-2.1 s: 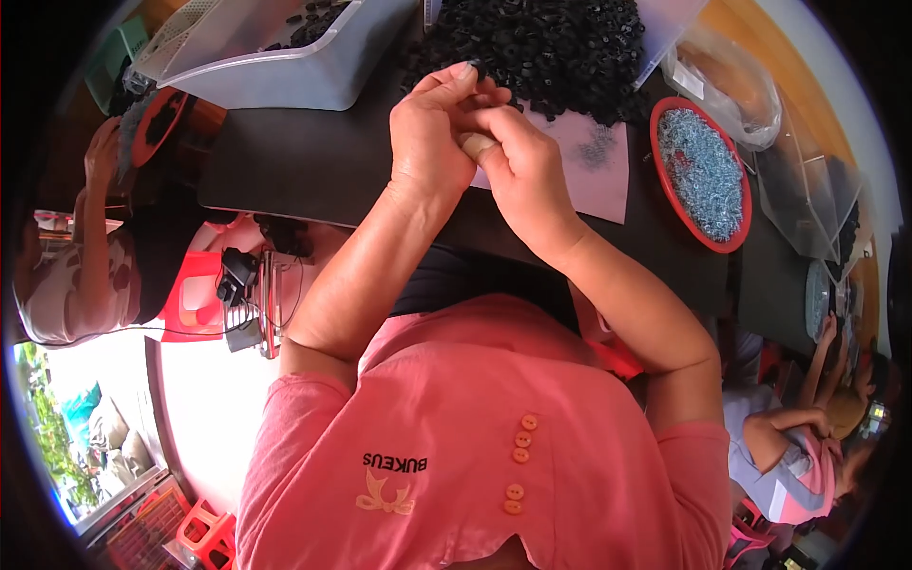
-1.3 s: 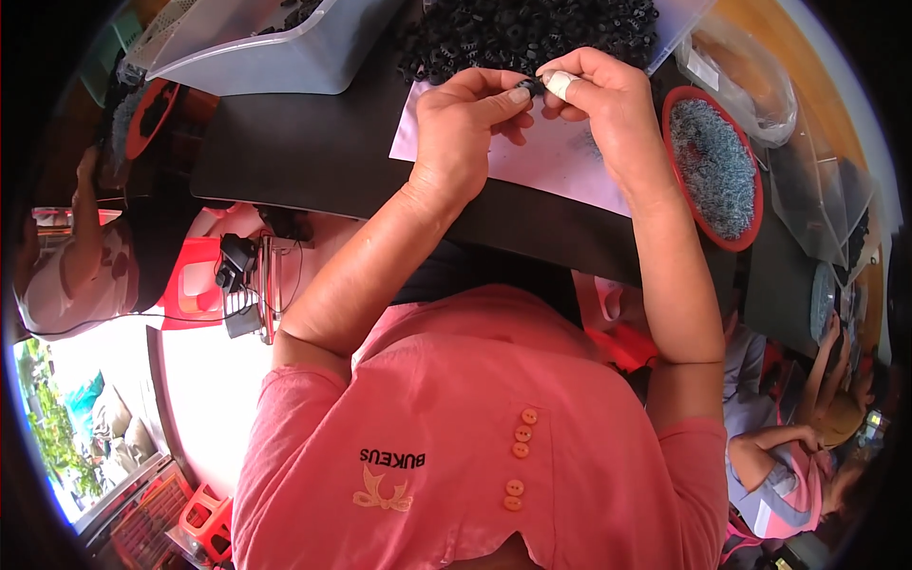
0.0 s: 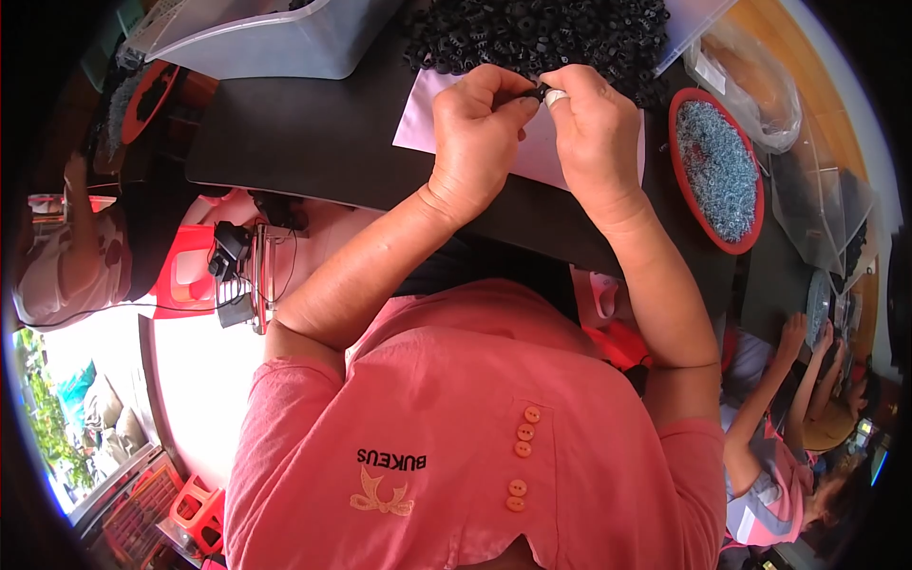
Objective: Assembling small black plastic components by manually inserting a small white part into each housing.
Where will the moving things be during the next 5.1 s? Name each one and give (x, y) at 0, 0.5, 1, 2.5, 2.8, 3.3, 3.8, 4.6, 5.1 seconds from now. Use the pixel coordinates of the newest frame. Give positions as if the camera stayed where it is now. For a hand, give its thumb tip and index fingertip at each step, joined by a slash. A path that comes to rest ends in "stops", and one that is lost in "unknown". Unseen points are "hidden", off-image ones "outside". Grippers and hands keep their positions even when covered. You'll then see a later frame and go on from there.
small black plastic clip part: hidden hidden hidden hidden hidden hidden hidden (581, 81) (578, 110)
left hand: (534, 101)/(532, 91) (528, 86)/(530, 74) (537, 88)/(535, 68) (552, 95)/(552, 90) (557, 92)/(558, 86) (567, 38)/(563, 50) (524, 84)/(522, 74) (564, 68)/(586, 78) (563, 97)/(578, 105)
right hand: (558, 97)/(550, 83) (551, 87)/(546, 77) (542, 100)/(553, 72) (617, 93)/(606, 81) (610, 89)/(601, 76) (584, 53)/(576, 34) (610, 86)/(600, 76) (608, 98)/(609, 85) (600, 107)/(599, 93)

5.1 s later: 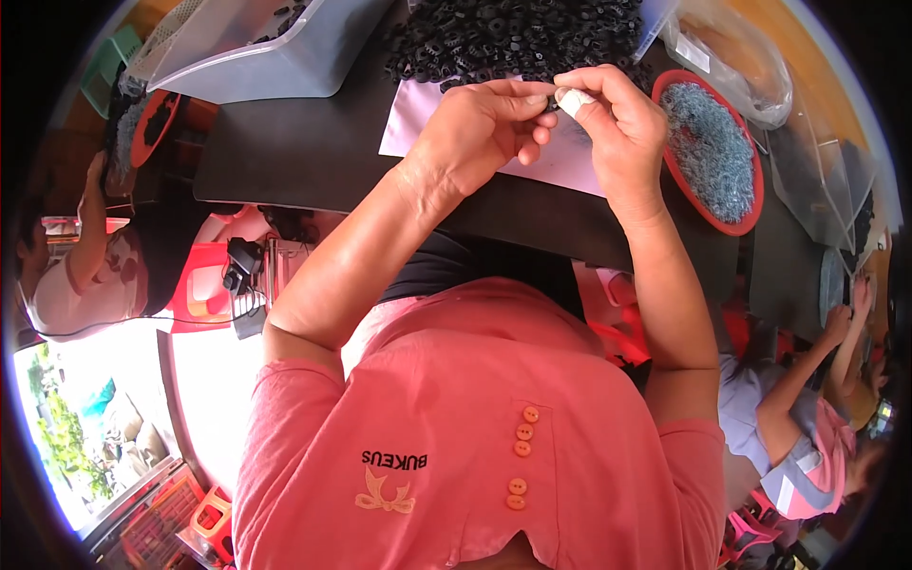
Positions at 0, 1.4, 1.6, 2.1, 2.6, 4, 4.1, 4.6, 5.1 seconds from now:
small black plastic clip part: (550, 103) (499, 94) (493, 50) (522, 70) (537, 82) (529, 93) (529, 94) (533, 87) (537, 81)
left hand: (534, 92)/(551, 98) (490, 93)/(497, 94) (482, 53)/(488, 52) (511, 71)/(517, 66) (525, 79)/(533, 81) (522, 95)/(527, 96) (521, 94)/(525, 95) (526, 95)/(526, 97) (522, 84)/(525, 83)
right hand: (572, 97)/(567, 83) (538, 109)/(537, 103) (497, 130)/(499, 125) (559, 75)/(541, 58) (567, 72)/(546, 57) (559, 93)/(542, 79) (557, 93)/(541, 80) (548, 103)/(526, 91) (554, 93)/(548, 48)

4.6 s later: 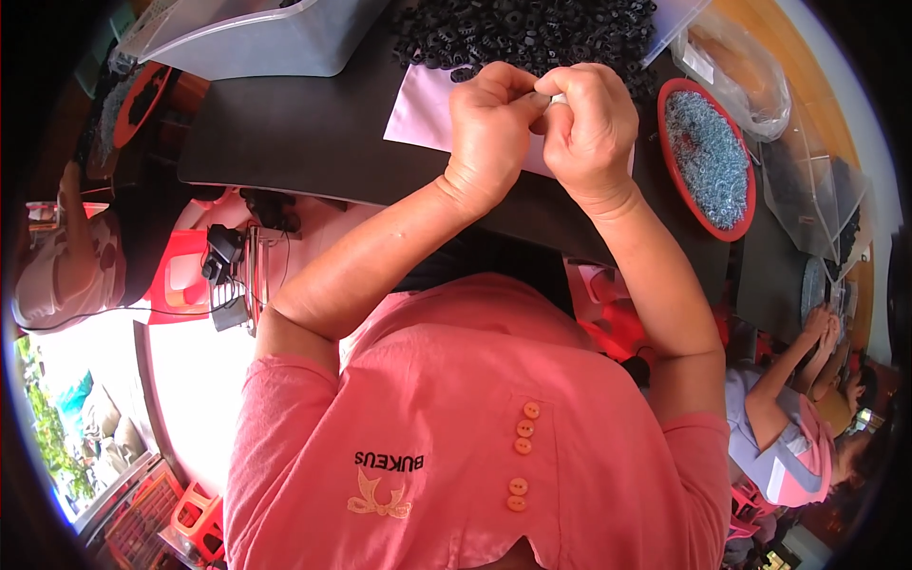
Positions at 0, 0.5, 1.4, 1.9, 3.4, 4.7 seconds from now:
left hand: (542, 90)/(542, 93) (539, 79)/(542, 79) (546, 83)/(546, 95) (543, 90)/(545, 108) (561, 117)/(554, 104) (525, 41)/(509, 19)
right hand: (565, 101)/(549, 87) (572, 92)/(575, 48) (562, 99)/(558, 53) (560, 117)/(556, 104) (600, 105)/(596, 88) (605, 98)/(604, 74)

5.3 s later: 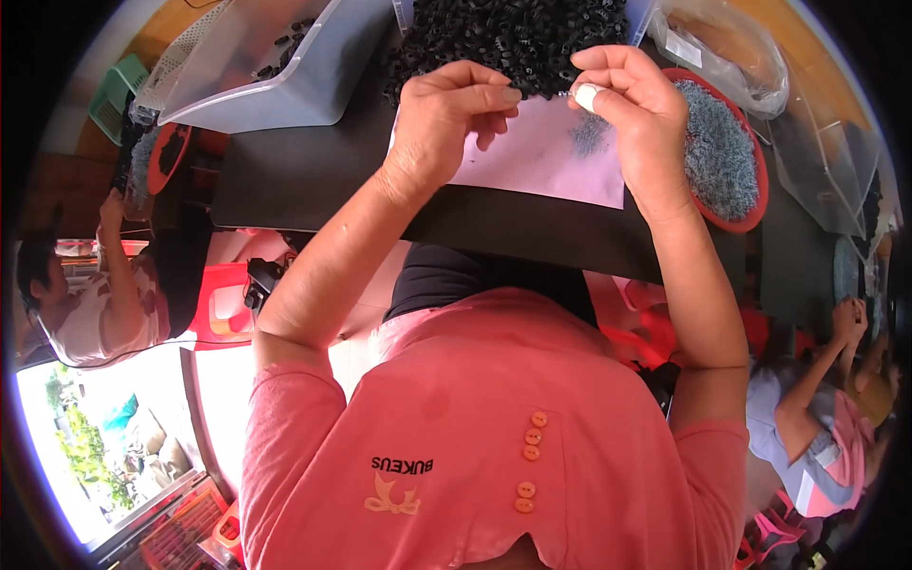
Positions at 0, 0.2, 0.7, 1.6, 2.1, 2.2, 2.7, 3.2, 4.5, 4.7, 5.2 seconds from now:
small black plastic clip part: (514, 90) (518, 107) (505, 118) (492, 150) (475, 173) (478, 165) (477, 176) (476, 176) (471, 92) (465, 69) (465, 51)
small metal spring: (564, 94) (534, 98) (514, 117) hidden hidden hidden hidden hidden hidden hidden hidden
left hand: (506, 89)/(508, 91) (503, 107)/(507, 109) (495, 121)/(494, 114) (500, 158)/(490, 146) (485, 180)/(481, 168) (482, 179)/(477, 168) (482, 189)/(474, 180) (482, 192)/(475, 180) (473, 98)/(467, 98) (471, 71)/(462, 73) (453, 56)/(455, 58)
right hand: (586, 91)/(577, 62) (555, 92)/(539, 64) (534, 108)/(521, 80) (518, 122)/(504, 99) (492, 156)/(479, 136) (500, 130)/(489, 118) (544, 100)/(529, 93) (545, 106)/(537, 101) (516, 122)/(511, 116) (533, 127)/(524, 123) (461, 129)/(458, 114)

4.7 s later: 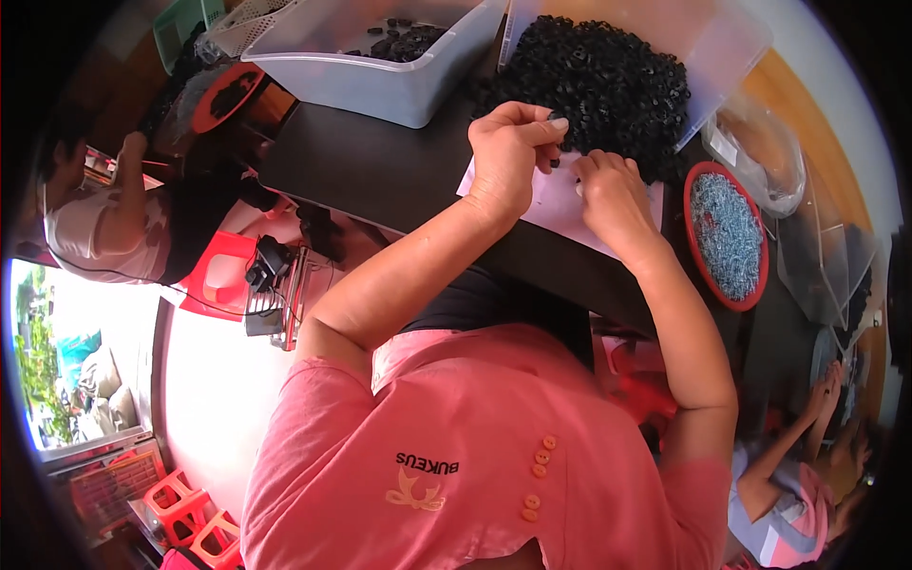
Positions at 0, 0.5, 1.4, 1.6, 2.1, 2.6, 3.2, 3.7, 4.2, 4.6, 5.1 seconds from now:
small black plastic clip part: (556, 117) (559, 102) (577, 137) (577, 141) (581, 145) (578, 147) (581, 139) (581, 149) hidden hidden hidden
left hand: (560, 121)/(551, 120) (548, 102)/(547, 104) (573, 138)/(578, 135) (576, 144)/(578, 138) (575, 150)/(575, 145) (573, 156)/(571, 149) (570, 143)/(572, 145) (570, 150)/(572, 151) outside (583, 186)/(583, 171) (602, 140)/(604, 160)
right hand: (588, 183)/(581, 177) (537, 168)/(537, 153) (601, 134)/(589, 133) (595, 136)/(585, 135) (597, 147)/(586, 139) (591, 152)/(588, 141) (585, 155)/(586, 130) (579, 164)/(590, 157) (635, 137)/(638, 120) (639, 157)/(639, 145) (617, 164)/(609, 142)

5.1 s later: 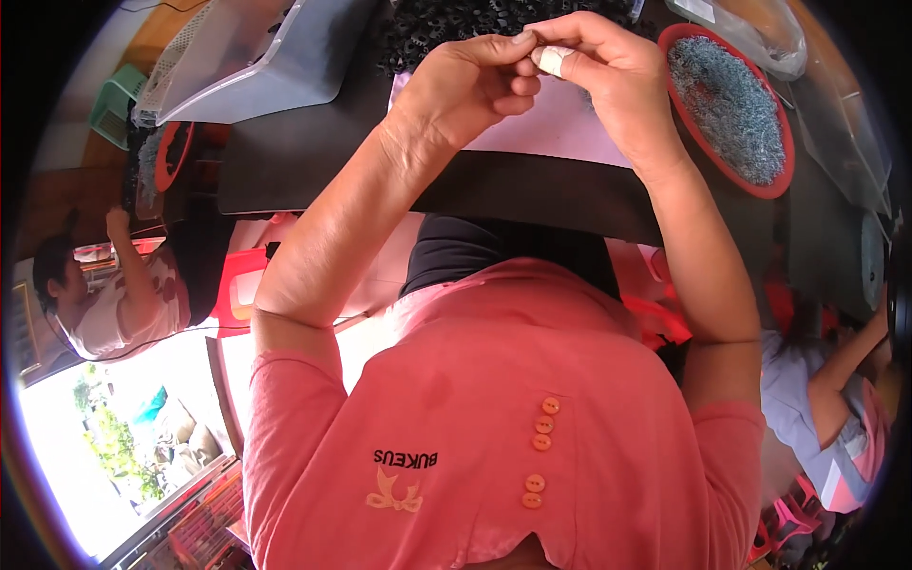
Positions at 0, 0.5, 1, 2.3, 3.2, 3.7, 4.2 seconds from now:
small black plastic clip part: hidden hidden (517, 90) (512, 103) (496, 85) (493, 86) (485, 87)
left hand: (519, 32)/(533, 54) (487, 82)/(481, 72) (517, 99)/(510, 93) (516, 109)/(511, 104) (491, 91)/(495, 84) (487, 90)/(492, 86) (488, 93)/(487, 88)
right hand: (547, 53)/(528, 32) (560, 59)/(540, 47) (541, 80)/(535, 72) (539, 79)/(525, 72) (518, 78)/(499, 68) (513, 78)/(494, 66) (510, 79)/(479, 70)

